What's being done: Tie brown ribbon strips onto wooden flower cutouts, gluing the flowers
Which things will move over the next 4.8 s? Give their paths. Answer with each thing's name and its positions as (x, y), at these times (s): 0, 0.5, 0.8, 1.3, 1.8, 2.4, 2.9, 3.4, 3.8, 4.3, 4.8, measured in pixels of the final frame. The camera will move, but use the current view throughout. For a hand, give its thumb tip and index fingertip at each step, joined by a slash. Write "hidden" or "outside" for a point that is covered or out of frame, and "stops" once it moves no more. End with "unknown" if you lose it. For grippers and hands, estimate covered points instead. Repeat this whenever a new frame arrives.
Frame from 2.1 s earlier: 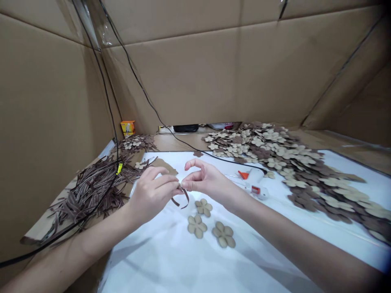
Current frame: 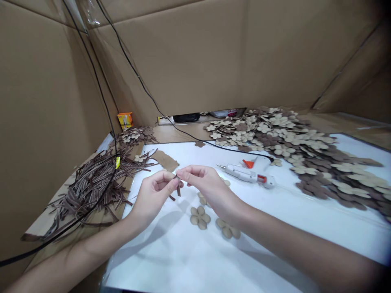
brown ribbon strip: (177, 183) (182, 194) (191, 184) (196, 176) (192, 187) (199, 195) (199, 195) (197, 197) stops
left hand: (181, 179)/(180, 186) (187, 190)/(185, 196) (197, 178)/(195, 185) (199, 175)/(196, 183) (197, 187)/(195, 190) (204, 194)/(200, 200) (209, 196)/(204, 202) (205, 199)/(200, 204) (204, 198)/(197, 203) (205, 196)/(201, 204) (205, 192)/(199, 204)
right hand: (178, 171)/(179, 182) (183, 182)/(186, 189) (193, 171)/(193, 179) (209, 177)/(207, 183) (212, 202)/(203, 194) (214, 206)/(211, 199) (208, 196)/(208, 201) (207, 199)/(208, 208) stops

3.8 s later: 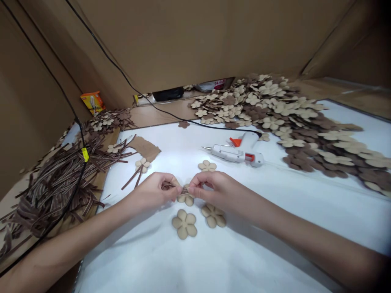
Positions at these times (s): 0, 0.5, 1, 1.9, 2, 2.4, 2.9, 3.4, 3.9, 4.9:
beige five-petal flower cutout: (186, 195) (185, 193) (184, 193) (185, 194) (185, 194) (185, 194) (184, 194) (184, 195) (186, 196) (153, 192)
left hand: (185, 189)/(178, 195) (186, 187)/(183, 196) (186, 183)/(181, 196) (184, 189)/(181, 197) (184, 190)/(180, 196) (184, 189)/(183, 196) (186, 189)/(182, 196) (187, 191)/(182, 196) (191, 194)/(183, 188) (161, 190)/(160, 183)
right hand: (190, 187)/(191, 197) (189, 189)/(191, 198) (190, 188)/(193, 198) (193, 191)/(196, 201) (193, 191)/(195, 201) (192, 189)/(197, 199) (192, 188)/(196, 192) (191, 188)/(197, 190) (192, 189)/(199, 187) (125, 152)/(116, 152)

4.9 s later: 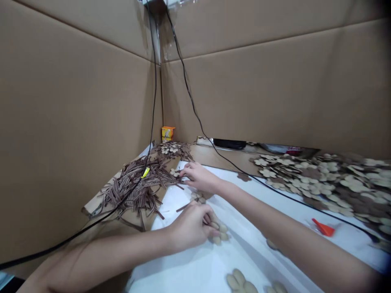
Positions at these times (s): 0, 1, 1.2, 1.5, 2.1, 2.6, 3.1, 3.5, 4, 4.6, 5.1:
brown ribbon strip: hidden (192, 192) (203, 201) (202, 203) (198, 203) (201, 210) (190, 216) hidden hidden hidden hidden
beige five-petal flower cutout: (219, 231) (200, 174) (214, 187) (211, 188) (208, 189) (212, 198) (203, 207) (207, 206) hidden hidden hidden
brown ribbon strip: hidden (218, 194) (234, 201) (229, 201) (236, 205) (232, 210) (229, 214) (231, 214) (223, 211) (219, 215) (216, 214)
left hand: (217, 233)/(217, 226) (204, 176)/(199, 150) (216, 184)/(209, 158) (216, 188)/(209, 170) (210, 187)/(207, 178) (216, 199)/(210, 187) (209, 211)/(207, 197) (210, 204)/(213, 202) (227, 203)/(224, 214) (224, 205)/(217, 213) (219, 204)/(213, 210)
right hand: (188, 180)/(181, 177) (217, 186)/(213, 188) (230, 189)/(222, 185) (229, 191)/(223, 191) (231, 189)/(226, 189) (227, 195)/(223, 190) (227, 196)/(222, 186) (227, 196)/(225, 187) (232, 198)/(227, 188) (226, 201)/(220, 195) (224, 202)/(217, 201)

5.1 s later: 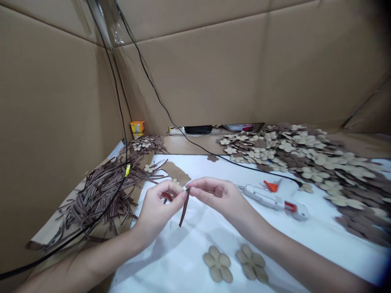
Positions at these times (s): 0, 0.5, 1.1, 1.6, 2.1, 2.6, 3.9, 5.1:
brown ribbon strip: (185, 203) (190, 208) (190, 202) (194, 207) (188, 208) (194, 205) (198, 213) (198, 222)
left hand: (188, 192)/(183, 199) (193, 195)/(188, 202) (193, 197)/(189, 206) (194, 203)/(193, 208) (192, 194)/(186, 198) (190, 196)/(188, 200) (197, 204)/(195, 210) (203, 219)/(203, 222)
right hand: (190, 190)/(186, 189) (194, 193)/(193, 194) (202, 196)/(188, 194) (189, 196)/(196, 196) (199, 209)/(194, 211) (195, 181)/(193, 186) (190, 193)/(192, 201) (205, 209)/(199, 213)

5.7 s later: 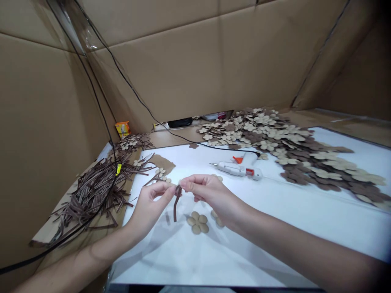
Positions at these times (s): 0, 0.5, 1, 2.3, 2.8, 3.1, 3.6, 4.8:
brown ribbon strip: (177, 198) (178, 209) (178, 229) (182, 233) (182, 234) (187, 219) (186, 225) (183, 229)
left hand: (178, 186)/(181, 193) (183, 194)/(181, 202) (190, 216)/(189, 223) (195, 216)/(192, 226) (197, 218)/(194, 227) (196, 220)/(194, 226) (194, 223)/(192, 229) (193, 221)/(192, 230)
right hand: (180, 179)/(179, 187) (183, 190)/(183, 198) (205, 215)/(198, 211) (197, 214)/(199, 218) (198, 215)/(201, 223) (198, 215)/(200, 222) (201, 217)/(200, 224) (212, 237)/(198, 223)

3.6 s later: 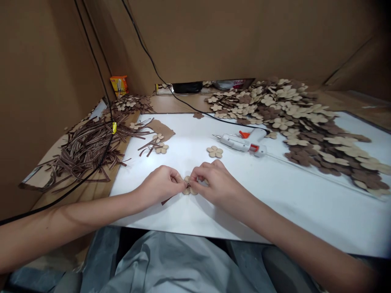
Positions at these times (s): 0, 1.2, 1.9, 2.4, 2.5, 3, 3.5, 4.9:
brown ribbon strip: (178, 187) (175, 190) (187, 187) stops
right hand: (194, 182)/(192, 188) (202, 199)/(191, 186) (203, 199)/(190, 188) (208, 198)/(191, 190) (208, 198)/(191, 190) (203, 191)/(189, 188) (205, 191)/(190, 188) (204, 186)/(189, 186)

